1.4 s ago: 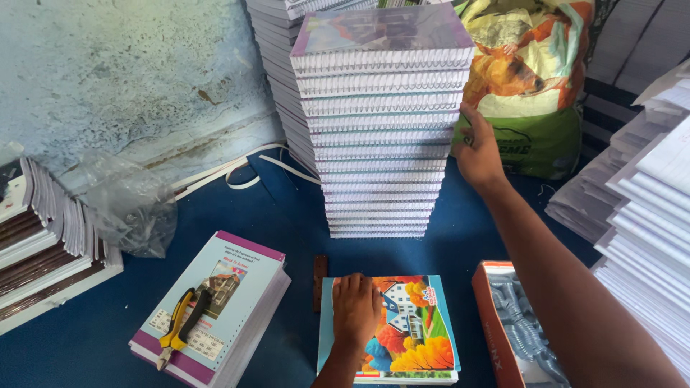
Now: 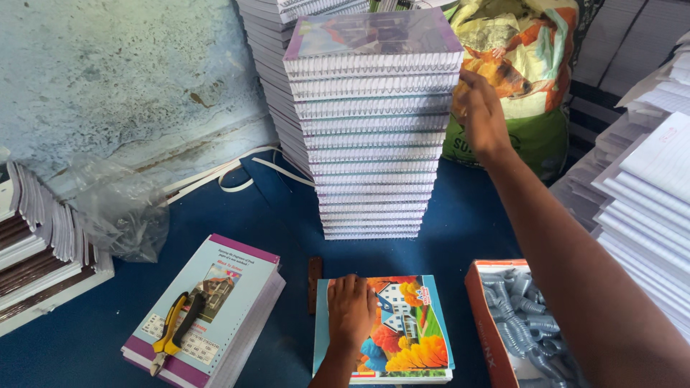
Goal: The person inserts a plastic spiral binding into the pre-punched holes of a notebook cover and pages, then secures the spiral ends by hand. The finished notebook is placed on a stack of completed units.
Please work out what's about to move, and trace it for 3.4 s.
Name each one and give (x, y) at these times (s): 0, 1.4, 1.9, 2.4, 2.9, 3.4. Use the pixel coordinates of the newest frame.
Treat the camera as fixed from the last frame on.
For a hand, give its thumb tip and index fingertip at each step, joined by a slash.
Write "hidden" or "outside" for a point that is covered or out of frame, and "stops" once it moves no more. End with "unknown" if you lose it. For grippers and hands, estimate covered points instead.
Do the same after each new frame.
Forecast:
left hand: (372, 290)/(365, 285) (372, 287)/(367, 283) (375, 285)/(367, 284) (372, 334)/(360, 315) (373, 348)/(359, 323) (369, 342)/(357, 317)
right hand: (469, 90)/(457, 73) (391, 309)/(395, 301) (387, 322)/(391, 305) (389, 322)/(393, 305) (396, 324)/(394, 305) (404, 340)/(428, 305)

